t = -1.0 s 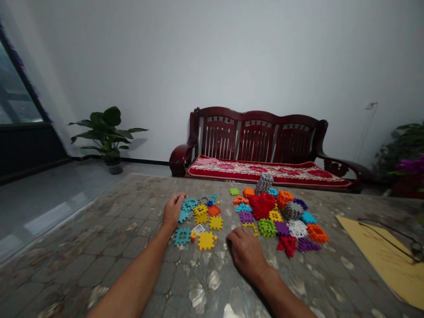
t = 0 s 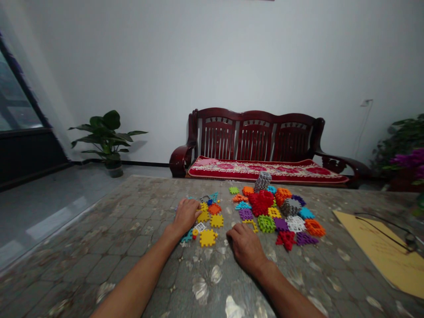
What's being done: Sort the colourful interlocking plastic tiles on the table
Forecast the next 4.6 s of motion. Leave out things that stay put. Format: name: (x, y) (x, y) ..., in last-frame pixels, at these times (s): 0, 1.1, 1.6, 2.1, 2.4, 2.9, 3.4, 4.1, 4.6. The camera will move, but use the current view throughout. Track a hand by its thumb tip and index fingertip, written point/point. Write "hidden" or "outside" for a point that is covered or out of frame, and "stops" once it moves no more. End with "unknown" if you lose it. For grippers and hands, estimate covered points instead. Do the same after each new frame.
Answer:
yellow lattice square tile: (203, 208) (209, 210) (231, 220) (243, 220) (248, 224) stops
left hand: (200, 212)/(200, 211) (208, 216)/(208, 203) (231, 229)/(233, 208) (214, 210)/(212, 191) (176, 201)/(172, 194) (177, 206)/(177, 200) (180, 207)/(180, 202) stops
right hand: (233, 237)/(228, 239) (240, 234)/(231, 232) (240, 234)/(235, 212) (250, 228)/(244, 206) (259, 229)/(249, 208) (257, 232)/(248, 212) (257, 232)/(246, 218) (228, 233)/(223, 215) (225, 230)/(223, 213)

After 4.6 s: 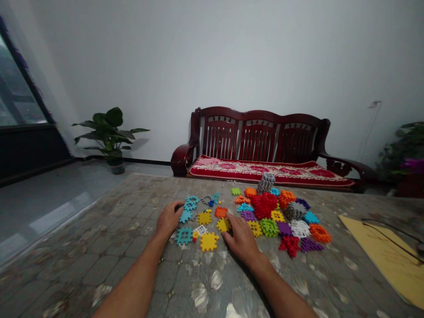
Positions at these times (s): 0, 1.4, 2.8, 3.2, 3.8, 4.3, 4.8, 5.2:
left hand: (181, 208)/(183, 204) (183, 208)/(187, 203) (181, 206)/(185, 203) (191, 212)/(192, 207) (188, 211)/(190, 203) (184, 207)/(186, 200) (180, 205)/(183, 200) (180, 206)/(185, 201)
right hand: (227, 233)/(225, 215) (229, 233)/(222, 217) (226, 234)/(219, 230) (227, 233)/(218, 231) (227, 229)/(220, 226) (219, 206)/(217, 199) (219, 201)/(218, 202) (227, 200)/(223, 199)

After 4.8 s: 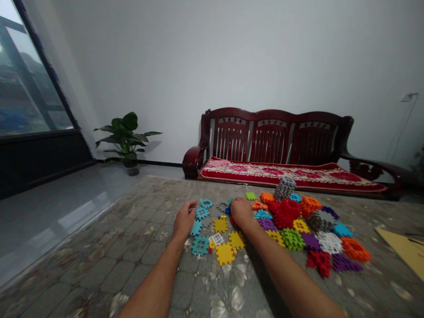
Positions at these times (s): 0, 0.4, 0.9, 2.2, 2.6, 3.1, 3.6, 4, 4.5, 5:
small teal tile: (230, 202) (236, 200) (238, 208) hidden hidden hidden hidden hidden hidden hidden
right hand: (234, 206)/(232, 206) (243, 204)/(237, 204) (244, 209)/(239, 210) (269, 211)/(262, 206) (274, 209)/(265, 205) (309, 216)/(298, 204) (304, 214)/(297, 204) (301, 212)/(296, 202) (298, 214)/(289, 204) (305, 211)/(300, 201)

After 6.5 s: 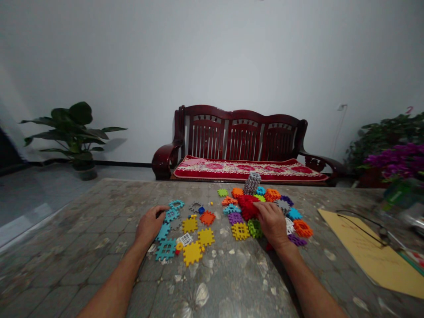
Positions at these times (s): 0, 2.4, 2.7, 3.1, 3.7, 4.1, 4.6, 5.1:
right hand: (259, 211)/(253, 205) (242, 196)/(244, 189) (244, 193)/(245, 188) (247, 185)/(245, 186) (256, 198)/(252, 196) (251, 203)/(249, 203) (258, 201)/(255, 194) (245, 202)/(259, 188)

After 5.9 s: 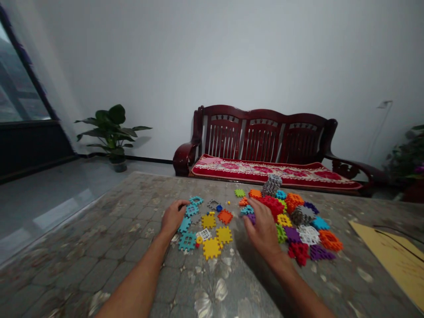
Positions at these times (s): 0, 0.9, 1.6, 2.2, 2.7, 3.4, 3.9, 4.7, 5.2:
grey open frame tile: (213, 205) (213, 205) (213, 205) (213, 205) (213, 205) (214, 205) (217, 203) (221, 215) (220, 227)
teal window tile: (192, 210) (192, 210) (188, 201) (190, 205) (197, 205) hidden hidden (194, 209) (194, 209)
left hand: (184, 207)/(189, 204) (196, 215)/(190, 206) (190, 203)/(188, 199) (190, 204)/(190, 196) (198, 208)/(202, 203) (213, 210)/(217, 201) (216, 210)/(217, 197) (221, 228)/(228, 205) (216, 238)/(223, 209)
right hand: (248, 217)/(247, 201) (226, 233)/(218, 226) (227, 231)/(219, 226) (228, 230)/(221, 225) (228, 230)/(221, 226) (228, 230)/(221, 226) (228, 230)/(221, 225) (227, 226)/(222, 214) (226, 236)/(214, 217)

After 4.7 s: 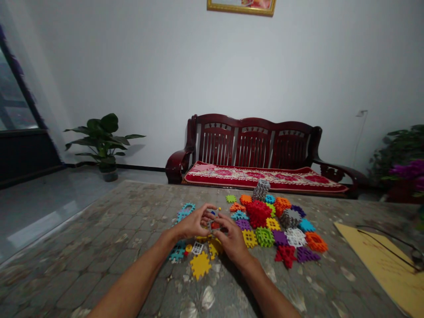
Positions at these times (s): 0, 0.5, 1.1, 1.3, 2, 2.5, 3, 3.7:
grey open frame tile: (210, 222) (209, 234) (264, 182) stops
left hand: (210, 235)/(217, 211) (205, 245)/(212, 216) (169, 207)/(166, 203) (171, 211)/(169, 205) (173, 214)/(174, 210) (173, 216)/(178, 214) (182, 222)/(183, 212) (181, 215)/(181, 215)
right hand: (216, 233)/(212, 221) (215, 242)/(203, 224) (262, 188)/(265, 178) (264, 185)/(269, 174) (263, 183)/(266, 173) (216, 234)/(210, 223) (214, 243)/(206, 235) (216, 242)/(207, 236)

